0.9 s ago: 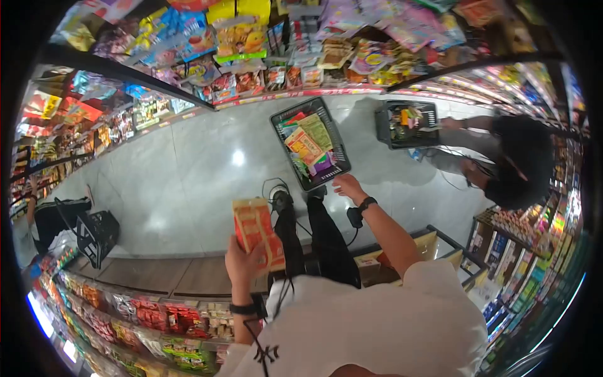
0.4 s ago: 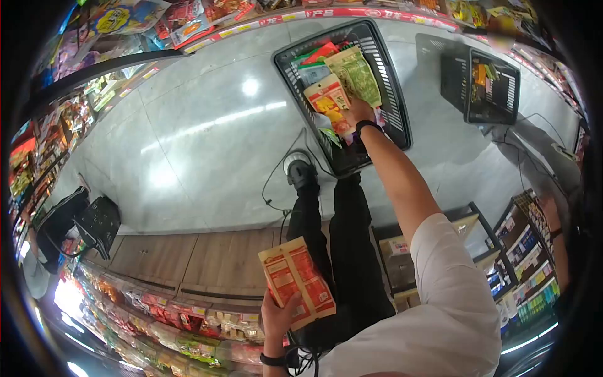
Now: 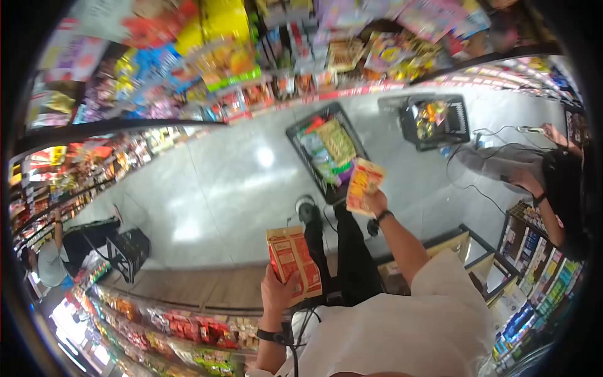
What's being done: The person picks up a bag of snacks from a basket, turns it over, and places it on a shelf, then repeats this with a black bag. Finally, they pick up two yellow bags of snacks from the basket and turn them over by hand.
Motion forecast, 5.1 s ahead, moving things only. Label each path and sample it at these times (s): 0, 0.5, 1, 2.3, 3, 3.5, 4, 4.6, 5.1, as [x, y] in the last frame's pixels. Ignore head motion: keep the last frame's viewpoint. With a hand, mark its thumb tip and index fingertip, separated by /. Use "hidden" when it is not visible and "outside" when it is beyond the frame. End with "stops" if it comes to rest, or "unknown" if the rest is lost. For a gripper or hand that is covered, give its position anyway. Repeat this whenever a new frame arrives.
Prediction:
tan and red snack bag: [293, 262] [310, 294] [393, 352] [495, 341] [465, 373] outside [478, 355] [517, 326] [530, 315]
tan and red snack bag with large yellow characters: [365, 186] [451, 271] [453, 323] [502, 309] [477, 307] [485, 368] [500, 358] [520, 333] [530, 318]
left hand: [298, 271]/[281, 268] [312, 305]/[293, 289] [382, 363]/[383, 348] [488, 350]/[488, 343] outside outside [461, 371]/[471, 355] [507, 339]/[517, 324] [522, 327]/[530, 312]
right hand: [363, 192]/[367, 189] [443, 278]/[444, 272] [451, 354]/[464, 336] [510, 332]/[514, 317] [499, 321]/[496, 306] outside [508, 370]/[498, 369] [524, 341]/[522, 336] [537, 324]/[531, 321]

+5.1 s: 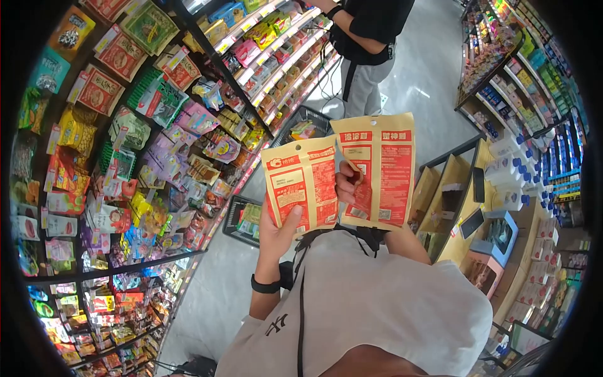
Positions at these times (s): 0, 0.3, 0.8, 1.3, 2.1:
tan and red snack bag: [302, 186] [259, 165] [206, 153] [212, 102] [196, 129]
tan and red snack bag with large yellow characters: [375, 172] [322, 142] [247, 117] [246, 60] [215, 80]
left hand: [299, 205]/[288, 187] [255, 187]/[243, 168] [206, 171]/[196, 162] [215, 114]/[204, 113] [191, 141]/[190, 139]
right hand: [382, 161]/[356, 176] [327, 133]/[305, 147] [246, 112]/[236, 125] [245, 52]/[237, 68] [216, 75]/[205, 90]

